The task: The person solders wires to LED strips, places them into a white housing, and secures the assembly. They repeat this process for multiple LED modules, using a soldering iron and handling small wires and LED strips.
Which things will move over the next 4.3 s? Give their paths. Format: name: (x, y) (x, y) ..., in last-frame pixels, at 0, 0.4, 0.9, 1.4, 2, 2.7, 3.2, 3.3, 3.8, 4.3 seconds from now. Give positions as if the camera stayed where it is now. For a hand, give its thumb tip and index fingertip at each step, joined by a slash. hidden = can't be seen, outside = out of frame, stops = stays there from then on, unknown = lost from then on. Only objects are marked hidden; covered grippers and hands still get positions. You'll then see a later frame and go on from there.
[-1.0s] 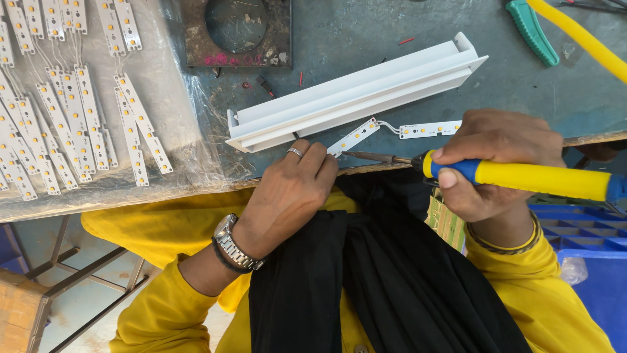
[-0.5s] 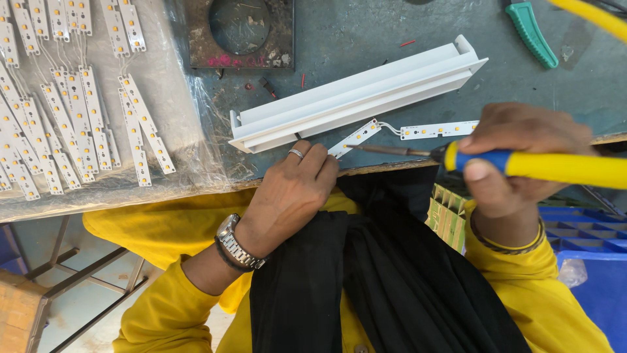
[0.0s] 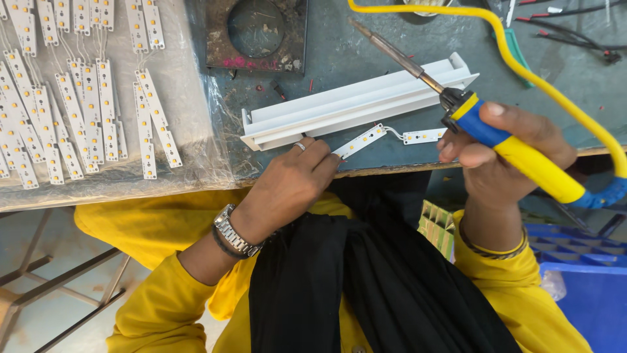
yellow and blue soldering iron: (487, 128) (480, 121) (446, 6) outside (367, 4) stops
wired pair of white LED strips: (393, 130) (392, 133) (391, 135) (391, 133) (391, 141) (323, 133) (269, 129) (261, 145) (294, 132) (295, 138)
left hand: (324, 174)/(331, 160) (325, 173)/(332, 159) (327, 171)/(332, 160) (327, 167)/(334, 160) (330, 177)/(329, 171) (300, 201)/(305, 192) (303, 193)/(312, 180) (312, 187)/(317, 174) (338, 179)/(340, 173) (333, 179)/(339, 168)
right hand: (478, 160)/(491, 114) (461, 145)/(480, 107) (445, 24)/outside outside (434, 155)/(433, 128) (386, 99)/(353, 90) (232, 89)/(197, 102) (230, 100)/(196, 111) (393, 136)/(383, 110) (359, 180)/(365, 161)

